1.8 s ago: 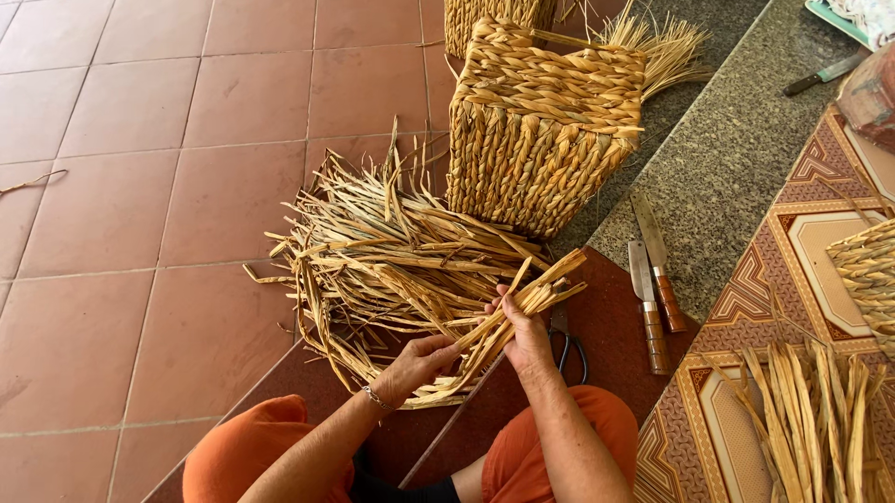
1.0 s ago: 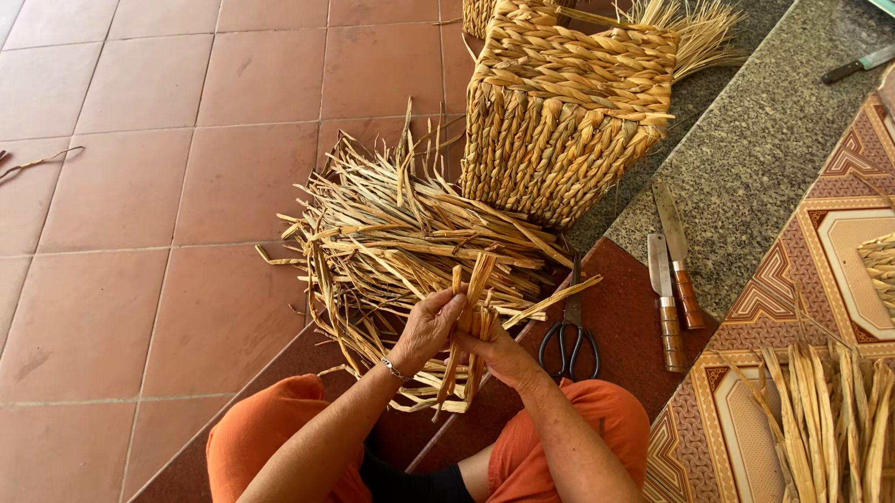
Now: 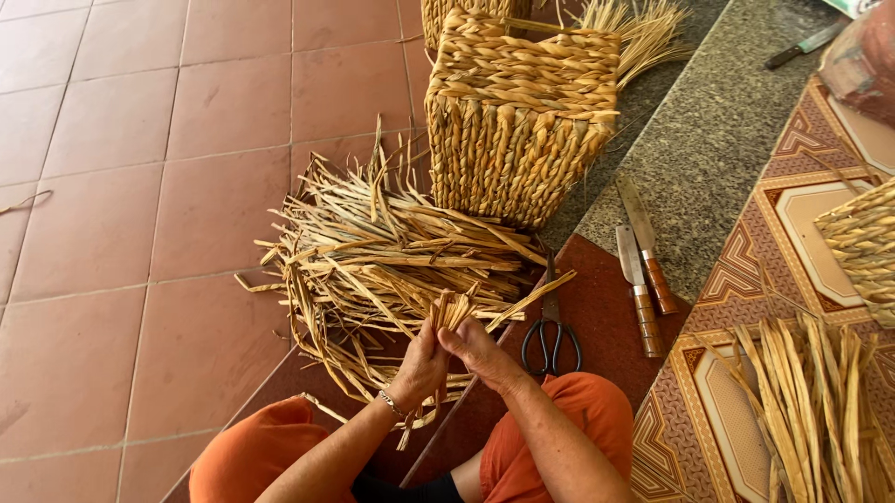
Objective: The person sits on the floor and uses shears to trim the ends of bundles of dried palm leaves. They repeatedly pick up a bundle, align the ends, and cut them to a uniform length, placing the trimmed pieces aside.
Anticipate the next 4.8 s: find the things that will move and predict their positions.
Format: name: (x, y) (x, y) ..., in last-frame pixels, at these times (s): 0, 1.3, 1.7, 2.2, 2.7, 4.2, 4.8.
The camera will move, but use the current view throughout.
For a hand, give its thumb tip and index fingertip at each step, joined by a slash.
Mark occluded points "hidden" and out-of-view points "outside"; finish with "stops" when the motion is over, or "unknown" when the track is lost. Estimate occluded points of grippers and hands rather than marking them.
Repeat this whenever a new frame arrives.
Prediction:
bundle of dried palm leaves: (445, 342) (325, 327) (347, 293) (435, 325) (482, 335) (388, 311) (390, 307)
black-handled shears: (550, 319) (550, 319) (550, 319) (550, 319) (550, 319) (550, 319) (568, 313)
left hand: (450, 336)/(453, 319) (151, 269)/(195, 287) (115, 288)/(150, 287) (242, 336)/(252, 340) (450, 352)/(444, 289) (399, 297)/(403, 302) (397, 288)/(403, 295)
right hand: (453, 329)/(455, 285) (416, 360)/(404, 344) (478, 306)/(471, 296) (506, 318)/(510, 316) (490, 327)/(503, 339) (563, 312)/(576, 306) (573, 327)/(587, 299)

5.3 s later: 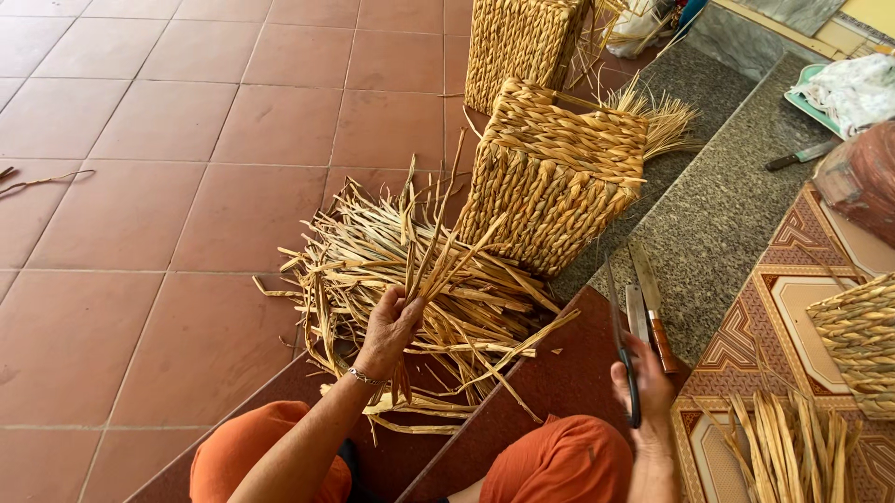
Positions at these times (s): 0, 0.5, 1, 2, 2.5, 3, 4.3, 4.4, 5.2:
bundle of dried palm leaves: (403, 319) (400, 319) (404, 328) (396, 332) (392, 340) (395, 349) (378, 325) (377, 310) (399, 275)
black-handled shears: (622, 349) (492, 331) (499, 341) (515, 341) (524, 339) (524, 342) (594, 352) (612, 360) (613, 379)
left hand: (420, 300)/(419, 303) (414, 301)/(414, 304) (423, 310)/(425, 312) (418, 315)/(417, 318) (413, 316)/(419, 329) (423, 331)/(423, 340) (406, 298)/(403, 308) (396, 282)/(400, 292) (412, 241)/(423, 234)
right hand: (613, 364)/(622, 334) (503, 336)/(476, 318) (498, 346)/(482, 327) (519, 351)/(507, 318) (521, 350)/(512, 322) (516, 353)/(517, 319) (576, 356)/(596, 352) (595, 374)/(623, 352) (609, 390)/(623, 387)

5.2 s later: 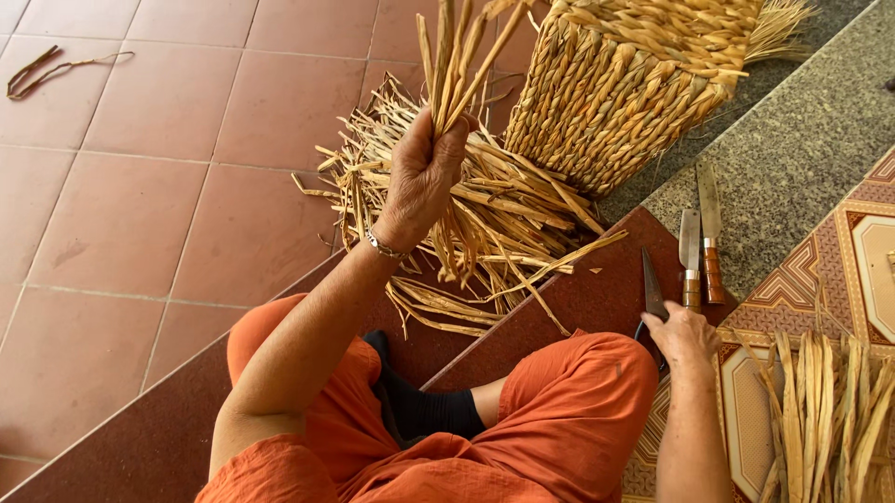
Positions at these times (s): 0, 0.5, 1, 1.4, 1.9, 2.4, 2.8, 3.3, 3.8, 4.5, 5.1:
bundle of dried palm leaves: (442, 168) (388, 243) (503, 292) (495, 285) (521, 299) (535, 288) (501, 292) (452, 287) (457, 288) (473, 291) (460, 267)
black-handled shears: (653, 307) (662, 322) (662, 322) (662, 322) (662, 322) (662, 322) (662, 322) (649, 329) (643, 332) (646, 328) (664, 291)
left hand: (460, 127)/(473, 121) (351, 195)/(374, 195) (360, 243)/(283, 197) (527, 256)/(528, 246) (474, 296)/(475, 293) (440, 324)/(449, 307) (533, 266)/(540, 259) (479, 246)/(471, 275) (477, 262)/(481, 276) (494, 261)/(498, 273) (478, 224)/(487, 231)
right hand: (646, 318)/(661, 317) (548, 263)/(490, 243) (524, 267)/(510, 264) (473, 304)/(463, 297) (535, 281)/(522, 273) (531, 290)/(518, 283) (482, 309)/(473, 307) (637, 335)/(657, 328) (645, 344)/(665, 326) (631, 334)/(656, 325) (650, 297)/(673, 286)

